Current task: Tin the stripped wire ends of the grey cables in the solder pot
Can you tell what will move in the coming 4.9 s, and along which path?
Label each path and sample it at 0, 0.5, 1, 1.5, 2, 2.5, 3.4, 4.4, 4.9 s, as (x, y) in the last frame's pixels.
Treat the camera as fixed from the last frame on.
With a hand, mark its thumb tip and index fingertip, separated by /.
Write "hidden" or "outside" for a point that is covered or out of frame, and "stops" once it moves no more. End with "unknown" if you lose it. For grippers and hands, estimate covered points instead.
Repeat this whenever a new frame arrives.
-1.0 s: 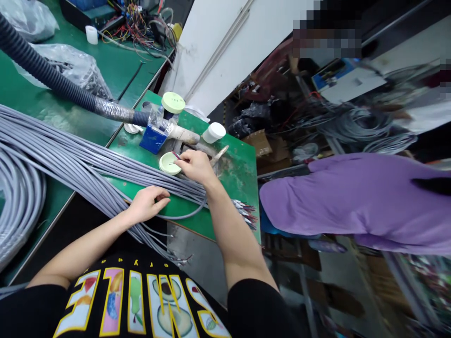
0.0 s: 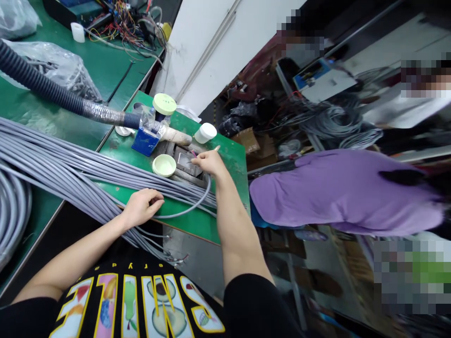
grey cable with stripped wire ends: (203, 197) (202, 195) (204, 194) (211, 224) (196, 244) (174, 219) (181, 243) (178, 234) (178, 236)
left hand: (162, 201)/(162, 204) (162, 200)/(163, 203) (162, 199)/(162, 203) (167, 201)/(166, 200) (181, 204)/(175, 200) (169, 198)/(167, 205) (186, 223)/(180, 227) (175, 208)/(176, 210) (173, 201)/(176, 205)
right hand: (191, 161)/(198, 166) (188, 163)/(196, 167) (191, 162)/(198, 167) (195, 186)/(197, 196) (178, 201)/(179, 212) (171, 216)/(162, 224) (178, 200)/(178, 212) (186, 201)/(178, 200) (178, 218)/(168, 213)

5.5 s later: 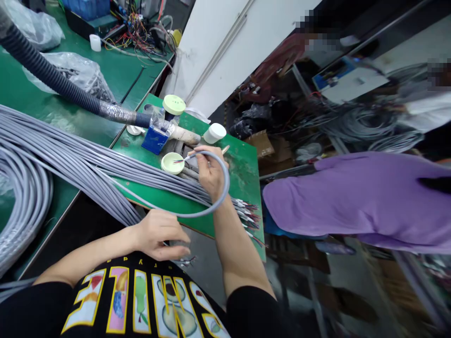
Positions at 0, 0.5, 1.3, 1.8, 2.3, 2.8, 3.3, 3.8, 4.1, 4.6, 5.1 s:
grey cable with stripped wire ends: (226, 177) (206, 169) (232, 162) (225, 160) (229, 218) (200, 253) (197, 254) (196, 250) (195, 250) (192, 264) hidden
left hand: (189, 250)/(188, 245) (180, 226)/(177, 226) (181, 225)/(177, 226) (181, 225)/(176, 226) (185, 219)/(189, 225) (204, 225)/(188, 232) (201, 215)/(185, 215) (197, 212)/(181, 215) (194, 218)/(186, 221) (192, 223)/(193, 218) (191, 199)/(189, 198)
right hand: (197, 155)/(191, 153) (178, 151)/(173, 151) (216, 149)/(211, 148) (212, 150)/(208, 150) (214, 203)/(214, 196) (196, 235)/(191, 236) (190, 231)/(184, 241) (189, 227)/(182, 237) (190, 227)/(183, 237) (200, 254)/(198, 267) (174, 240)/(169, 235)

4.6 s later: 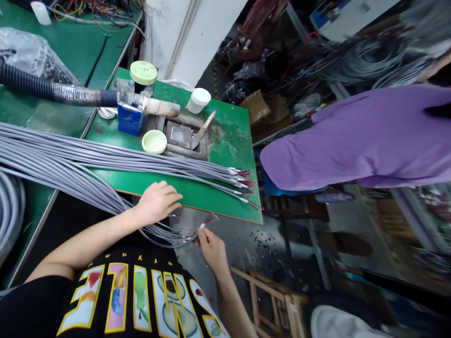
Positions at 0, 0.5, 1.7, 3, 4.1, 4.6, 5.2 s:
grey cable with stripped wire ends: hidden hidden (172, 215) (166, 212) (163, 205) (161, 206) (173, 226)
left hand: (181, 202)/(182, 197) (177, 178)/(176, 178) (174, 200)/(173, 198) (160, 186)/(157, 187) (156, 184)/(157, 184) (158, 184)/(154, 184) (172, 205)/(172, 210)
right hand: (195, 230)/(195, 242) (165, 222)/(161, 218) (169, 224)/(163, 231) (165, 216)/(157, 223) (161, 210)/(155, 216) (159, 210)/(155, 215) (172, 198)/(164, 199)

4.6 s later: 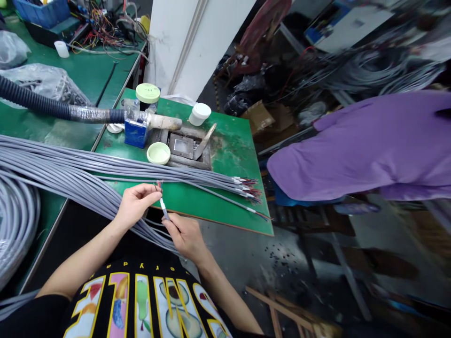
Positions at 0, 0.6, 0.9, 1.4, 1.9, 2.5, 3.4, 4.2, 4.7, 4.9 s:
grey cable with stripped wire ends: (166, 215) (178, 235) (179, 230) (187, 219) (193, 188) (200, 182) (199, 178) (215, 200) (207, 231) (192, 234)
left hand: (163, 193)/(160, 194) (176, 214)/(177, 219) (177, 202)/(170, 207) (157, 189)/(156, 191) (163, 200)/(162, 201) stops
right hand: (165, 219)/(161, 225) (177, 207)/(169, 208) (177, 204)/(175, 206) (173, 178)/(174, 186) (159, 153)/(161, 156) (171, 148)/(174, 153) (189, 148)/(191, 154) (199, 165)/(207, 175) (198, 198)/(198, 208) (182, 202)/(184, 214)

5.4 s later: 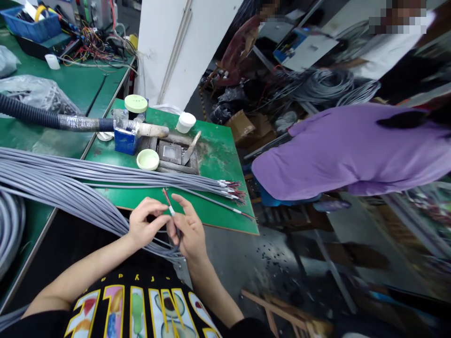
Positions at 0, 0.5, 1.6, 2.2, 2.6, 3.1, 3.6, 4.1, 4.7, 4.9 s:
grey cable with stripped wire ends: (177, 226) (167, 246) (162, 244) (164, 240) (159, 230) (160, 233) (161, 236) (155, 228) (150, 241) (146, 240)
left hand: (167, 215)/(168, 207) (171, 224)/(171, 236) (166, 224)/(165, 232) (169, 224)/(163, 227) (159, 212)/(159, 217) (160, 215)/(160, 219) (164, 219)/(162, 223) (152, 207)/(155, 210) (151, 218)/(153, 225) (147, 216)/(149, 225)
right hand: (174, 213)/(171, 197) (176, 213)/(170, 206) (168, 199)/(165, 212) (167, 203)/(169, 212) (170, 203)/(166, 208) (167, 201)/(165, 202) (163, 203)/(161, 201) (161, 198)/(163, 201) (153, 201)/(151, 199) (150, 199)/(153, 201)

